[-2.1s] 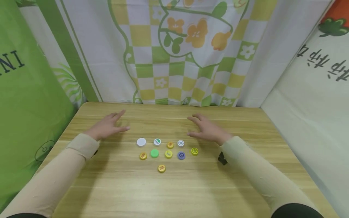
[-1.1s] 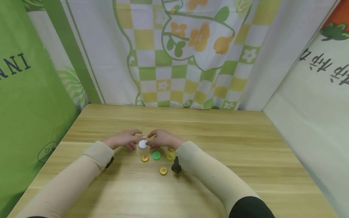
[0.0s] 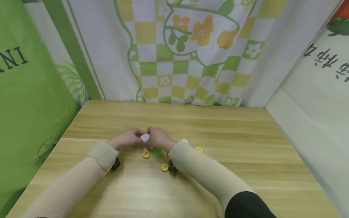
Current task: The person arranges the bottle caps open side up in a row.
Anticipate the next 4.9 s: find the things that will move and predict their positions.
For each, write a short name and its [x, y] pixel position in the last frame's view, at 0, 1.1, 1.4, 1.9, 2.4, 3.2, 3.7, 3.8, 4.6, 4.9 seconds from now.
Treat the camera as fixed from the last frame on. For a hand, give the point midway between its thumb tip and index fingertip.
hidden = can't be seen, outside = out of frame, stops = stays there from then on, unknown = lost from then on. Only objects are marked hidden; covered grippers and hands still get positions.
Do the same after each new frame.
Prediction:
large plain white bottle cap: [145, 138] [146, 126] [146, 125] [145, 126] stops
left hand: [147, 139] [146, 125] [145, 123] [145, 124] [143, 125] [143, 125] [140, 127] [143, 128] [158, 138] [159, 138]
right hand: [149, 139] [153, 126] [153, 125] [152, 126] [151, 127] [152, 127] [158, 127] [161, 128] [166, 140] [165, 142]

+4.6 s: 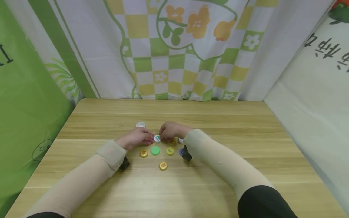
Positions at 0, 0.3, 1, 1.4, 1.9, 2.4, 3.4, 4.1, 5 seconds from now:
white bottle cap with green logo: [157, 138] [157, 138] [153, 126] [152, 124] [151, 122] [151, 123] stops
left hand: [156, 136] [156, 136] [154, 127] [152, 122] [151, 120] [150, 120] [151, 123] [151, 123] [156, 144]
right hand: [163, 138] [163, 140] [158, 127] [158, 123] [157, 122] [157, 123] [158, 126] [157, 126] [162, 146]

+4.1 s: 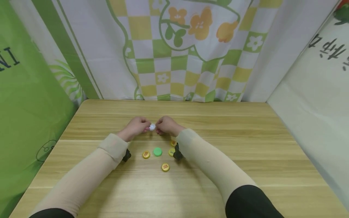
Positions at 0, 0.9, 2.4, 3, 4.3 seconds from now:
green bottle cap: [158, 151] [158, 151] [155, 139] [156, 131] [161, 125]
thin wooden toothpick: hidden [158, 145] hidden [165, 125] hidden
left hand: [153, 124] [158, 145] [156, 136] [156, 129] [161, 121]
right hand: [159, 127] [164, 147] [160, 136] [162, 129] [167, 125]

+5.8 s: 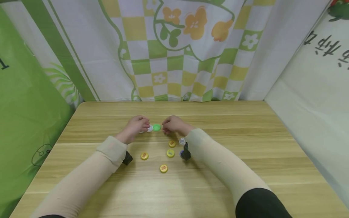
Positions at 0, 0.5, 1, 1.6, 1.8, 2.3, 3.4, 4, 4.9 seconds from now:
small white bottle cap with gray print: [182, 142] [182, 142] [182, 142] [184, 143] [184, 142] [182, 138] [168, 126] [166, 123] [165, 125]
left hand: [151, 120] [168, 127] [181, 136] [185, 141] [186, 140] [183, 136] [169, 124] [166, 122] [164, 121]
right hand: [165, 126] [175, 129] [187, 136] [191, 142] [189, 144] [186, 140] [173, 124] [171, 122] [171, 125]

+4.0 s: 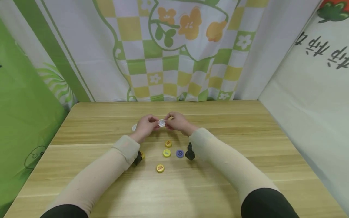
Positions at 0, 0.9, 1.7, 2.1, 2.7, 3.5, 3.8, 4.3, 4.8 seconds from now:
left hand: [162, 122] [160, 121] [158, 122] [158, 121] [153, 113] [175, 140] [178, 146] [172, 148] [167, 149]
right hand: [167, 122] [167, 125] [165, 127] [165, 126] [170, 125] [182, 144] [182, 147] [180, 150] [173, 154]

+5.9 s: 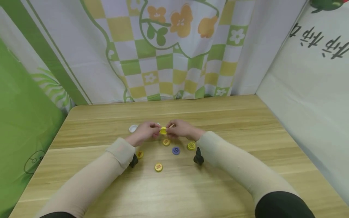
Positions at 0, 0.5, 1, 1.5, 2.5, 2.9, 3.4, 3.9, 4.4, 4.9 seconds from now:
yellow bottle cap: [163, 131] [164, 124] [163, 122] [164, 123] [163, 125] stops
thin wooden toothpick: [171, 127] hidden hidden hidden hidden hidden [175, 128] [178, 139] hidden hidden
left hand: [163, 128] [165, 120] [163, 118] [165, 120] [163, 123] [162, 125] [169, 135] [171, 147] [173, 148] [174, 148]
right hand: [169, 130] [170, 123] [169, 121] [170, 123] [170, 124] [171, 126] [174, 132] [179, 144] [179, 151] [177, 151]

